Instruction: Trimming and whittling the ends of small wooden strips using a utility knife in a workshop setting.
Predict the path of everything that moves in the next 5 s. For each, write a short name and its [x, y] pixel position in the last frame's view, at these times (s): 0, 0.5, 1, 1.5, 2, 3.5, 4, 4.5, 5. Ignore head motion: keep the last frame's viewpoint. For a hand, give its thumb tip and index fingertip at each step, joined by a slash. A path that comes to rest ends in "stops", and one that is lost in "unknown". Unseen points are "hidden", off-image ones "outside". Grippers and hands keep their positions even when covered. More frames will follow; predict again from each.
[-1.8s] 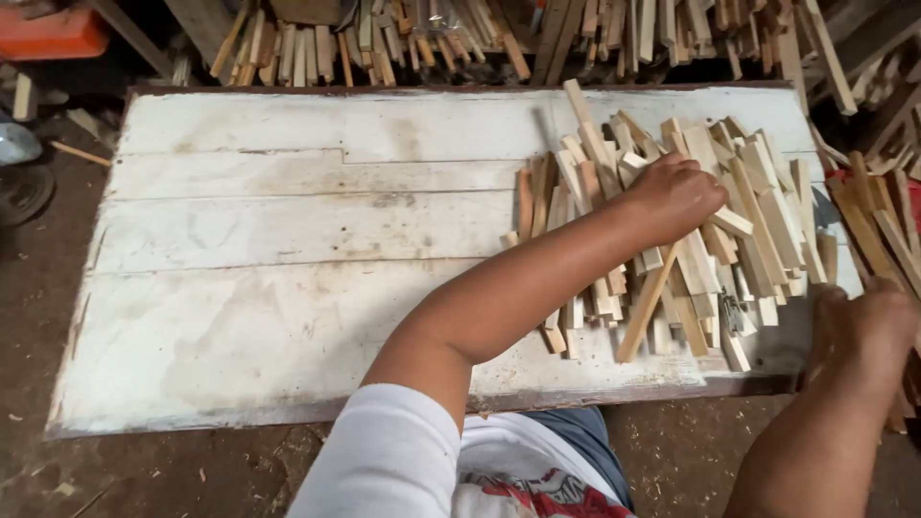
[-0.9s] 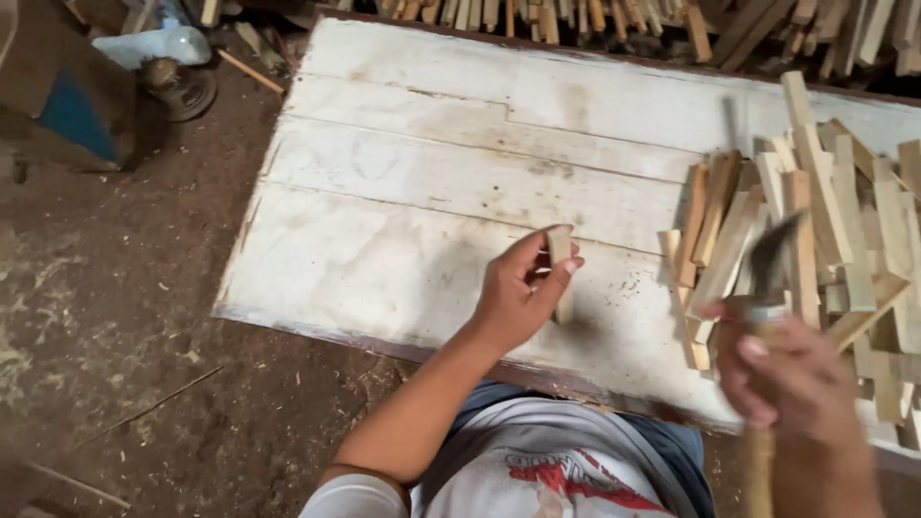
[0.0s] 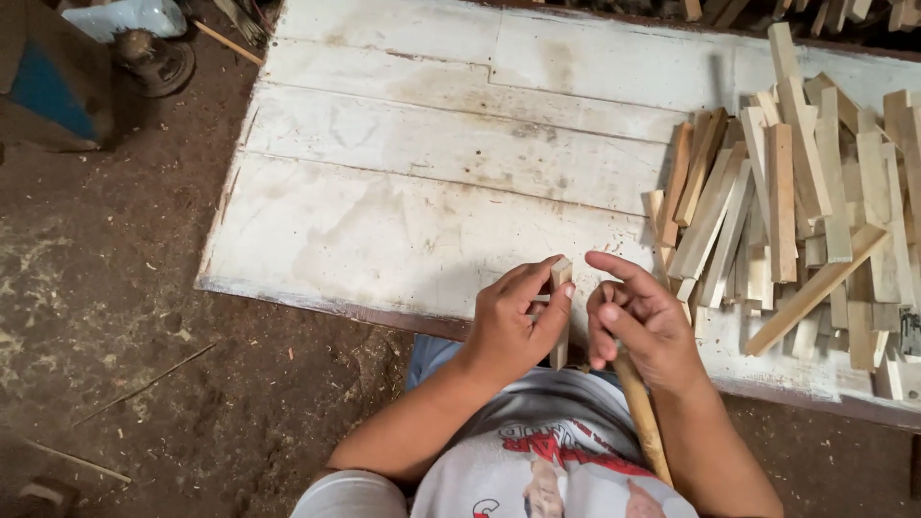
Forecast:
knife with long wooden handle: [636, 396] [626, 393] [634, 394] [637, 395] [660, 376] [646, 398] [644, 397] [675, 380] [644, 390]
pale square wooden strip: [560, 305] [574, 291] [577, 285] [585, 278] [594, 287] [571, 282] [575, 284] [580, 289] [586, 271]
left hand: [565, 287]/[560, 255] [571, 292]/[579, 257] [578, 290]/[584, 257] [582, 281]/[589, 252] [594, 294]/[603, 260] [590, 284]/[578, 274] [591, 286]/[577, 274] [600, 294]/[600, 278] [586, 266]/[591, 257]
right hand: [606, 315]/[589, 260] [593, 318]/[586, 263] [604, 309]/[592, 270] [599, 307]/[592, 254] [640, 283]/[631, 243] [615, 305]/[603, 266] [614, 311]/[603, 270] [676, 266]/[673, 228] [615, 302]/[607, 249]

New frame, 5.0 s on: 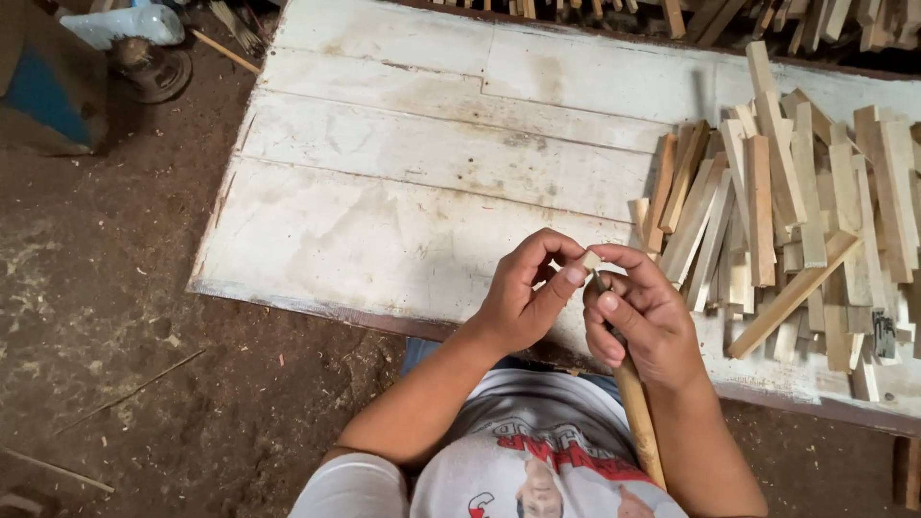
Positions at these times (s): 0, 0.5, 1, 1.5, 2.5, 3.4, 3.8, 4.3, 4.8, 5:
knife with long wooden handle: [632, 386] [633, 385] [646, 376] [642, 375] [636, 379] [634, 382] [621, 378] [665, 372] [622, 386] [585, 392]
pale square wooden strip: [576, 270] [567, 275] [575, 287] [573, 278] [571, 277] [584, 287] [517, 260] [569, 316] [543, 262] [543, 257]
left hand: [576, 265]/[581, 257] [584, 275]/[575, 261] [589, 287]/[580, 271] [574, 272]/[583, 270] [579, 269]/[575, 288] [574, 278]/[585, 290] [417, 218]/[474, 236] [531, 321]/[550, 305] [534, 262]/[548, 246] [535, 256]/[544, 237]
right hand: [604, 300]/[596, 250] [605, 305]/[596, 258] [628, 285]/[617, 247] [626, 280]/[616, 246] [611, 289]/[600, 257] [611, 290]/[603, 258] [604, 283]/[582, 247] [642, 248]/[634, 227] [595, 294]/[595, 260] [544, 326]/[543, 291]

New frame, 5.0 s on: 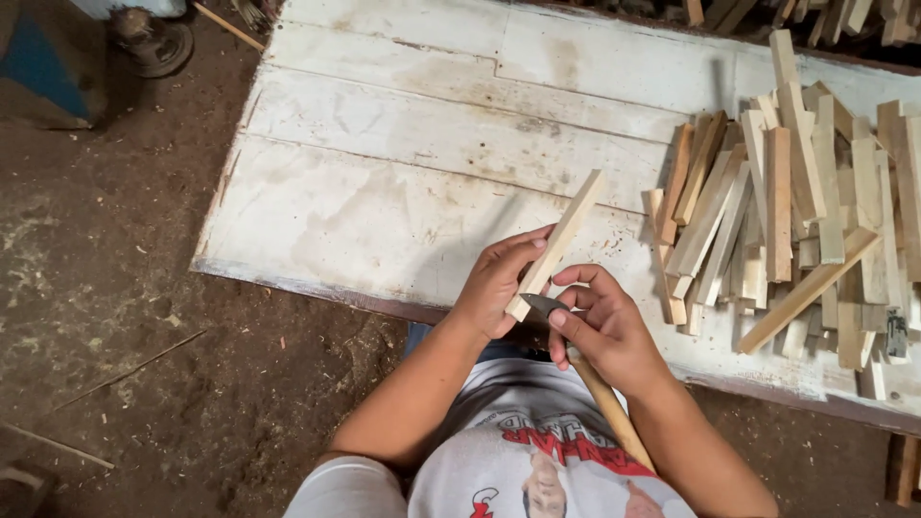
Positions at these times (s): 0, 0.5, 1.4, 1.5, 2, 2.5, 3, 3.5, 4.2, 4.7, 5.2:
knife with long wooden handle: [594, 381] [622, 367] [647, 362] [645, 358] [631, 371] [630, 370] [637, 368] [641, 366] [624, 378] [630, 374] [651, 360]
pale square wooden strip: [555, 245] [563, 274] [571, 274] [561, 292] [563, 261] [571, 261] [574, 263] [584, 263] [563, 266] [561, 283] [569, 281]
left hand: [547, 243]/[556, 224] [551, 274]/[563, 252] [565, 299]/[570, 271] [570, 302]/[575, 276] [568, 263]/[572, 233] [571, 265]/[580, 232] [581, 266]/[581, 232] [581, 270]/[590, 239] [577, 265]/[569, 263] [580, 261]/[574, 264] [587, 272]/[578, 276]
right hand: [555, 314]/[555, 278] [590, 286]/[596, 261] [626, 267]/[623, 224] [622, 266]/[618, 227] [604, 285]/[601, 234] [601, 283]/[598, 240] [612, 278]/[602, 242] [622, 267]/[608, 233] [599, 291]/[589, 247] [603, 286]/[593, 247] [633, 270]/[622, 232]

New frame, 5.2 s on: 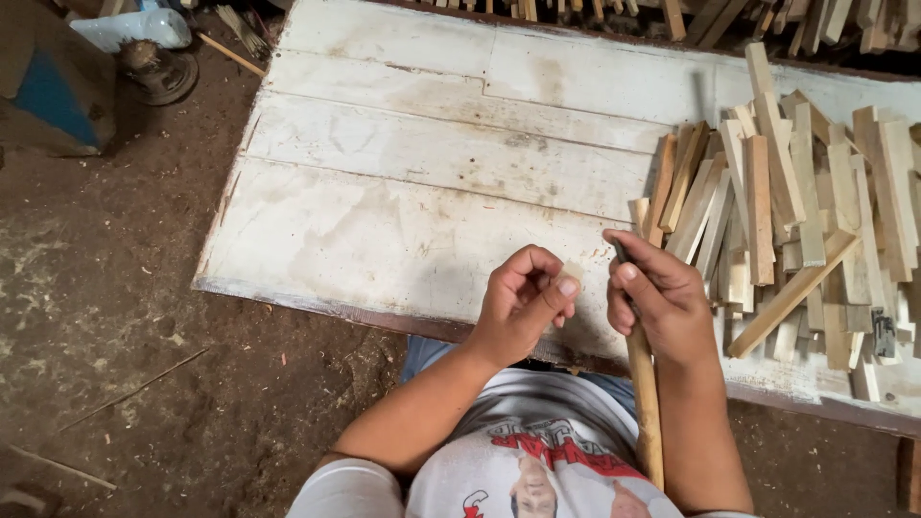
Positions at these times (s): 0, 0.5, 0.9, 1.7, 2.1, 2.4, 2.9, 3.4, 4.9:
knife with long wooden handle: [642, 367] [617, 383] [622, 376] [610, 381] [627, 371] [612, 381] [612, 379] [629, 367] [616, 376]
pale square wooden strip: [558, 291] [550, 279] [553, 274] [546, 276] [560, 278] [558, 268] [558, 268] [562, 286] [525, 315]
left hand: [575, 280]/[568, 285] [567, 278]/[554, 280] [571, 275]/[562, 266] [560, 273]/[558, 272] [565, 274]/[574, 270] [547, 258]/[565, 275] [549, 261]/[566, 270] [552, 276]/[571, 287] [553, 266]/[565, 281]
right hand: [622, 278]/[609, 241] [587, 298]/[577, 263] [602, 291]/[594, 256] [583, 302]/[575, 264] [607, 287]/[597, 250] [586, 300]/[574, 255] [586, 300]/[574, 258] [612, 275]/[601, 240] [589, 286]/[579, 246]

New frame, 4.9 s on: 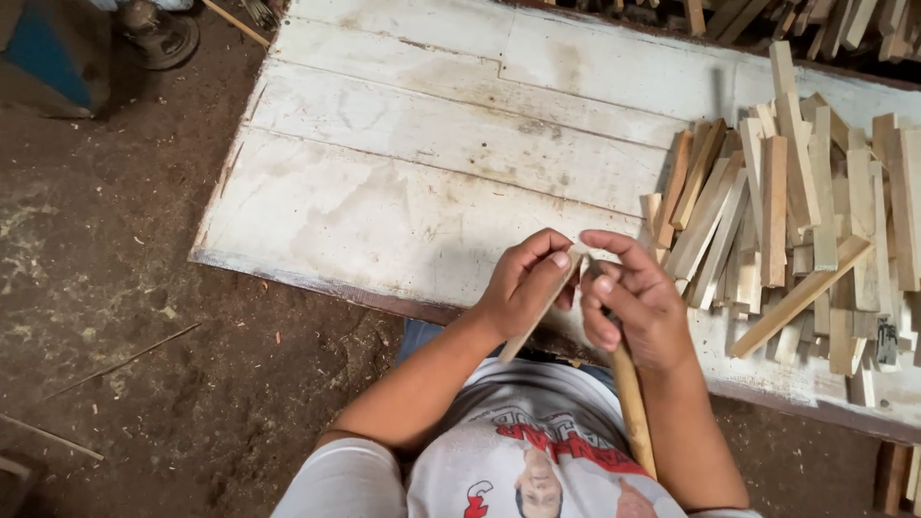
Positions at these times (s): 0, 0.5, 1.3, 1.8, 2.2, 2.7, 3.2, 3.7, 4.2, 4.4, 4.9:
knife with long wooden handle: [625, 371] [622, 362] [494, 156] [444, 164] [510, 183] [804, 440] [796, 473] [674, 405] [646, 386] stops
pale square wooden strip: [541, 305] [527, 298] [355, 94] [341, 67] [327, 62] [332, 78] stops
pale square wooden strip: [799, 160] [799, 160] [799, 160] [799, 160] [799, 160] [799, 160] outside [597, 254] [604, 264] [610, 264] [620, 273]
left hand: [566, 257]/[577, 273] [565, 241]/[575, 264] [365, 138]/[359, 131] [339, 113]/[334, 113] [379, 116]/[347, 90] [773, 210]/[835, 208] [885, 194]/[888, 193] [585, 258]/[568, 214] [583, 269]/[592, 241] [585, 273]/[599, 243] [592, 281]/[603, 254]
right hand: [602, 280]/[593, 238] [601, 270]/[585, 229] [407, 37]/[408, 27] [365, 57]/[374, 51] [436, 58]/[437, 46] [843, 328]/[839, 285] [843, 392]/[838, 359] [653, 319]/[650, 272] [614, 294]/[609, 247] [611, 295]/[608, 250] [617, 300]/[612, 258]

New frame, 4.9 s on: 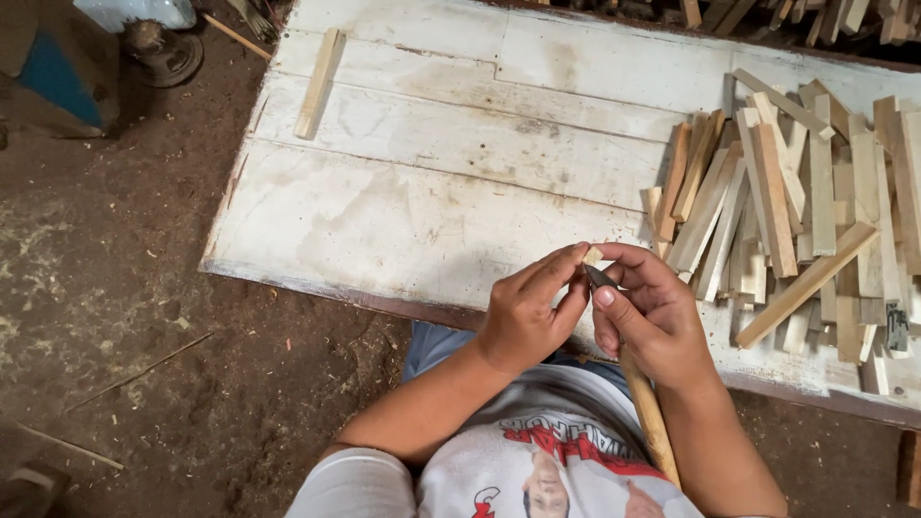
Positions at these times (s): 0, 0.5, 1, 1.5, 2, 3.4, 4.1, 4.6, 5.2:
knife with long wooden handle: [638, 380] [638, 381] [636, 385] [640, 393] [625, 394] [617, 387] [615, 390] [622, 388] [634, 377]
pale square wooden strip: [589, 260] [590, 265] [589, 266] [561, 272] [559, 288] [565, 279] [557, 285] [562, 279] [566, 269]
left hand: [578, 273]/[585, 246] [581, 276]/[591, 248] [580, 276]/[589, 252] [572, 278]/[574, 258] [568, 293]/[559, 279] [566, 281]/[562, 269] [568, 282]/[560, 269] [572, 284]/[567, 270] [549, 261]/[574, 263]
right hand: [604, 292]/[598, 250] [603, 295]/[599, 251] [604, 292]/[597, 256] [614, 307]/[601, 261] [592, 312]/[580, 278] [585, 306]/[577, 264] [586, 305]/[576, 263] [598, 306]/[587, 260] [613, 289]/[602, 252]

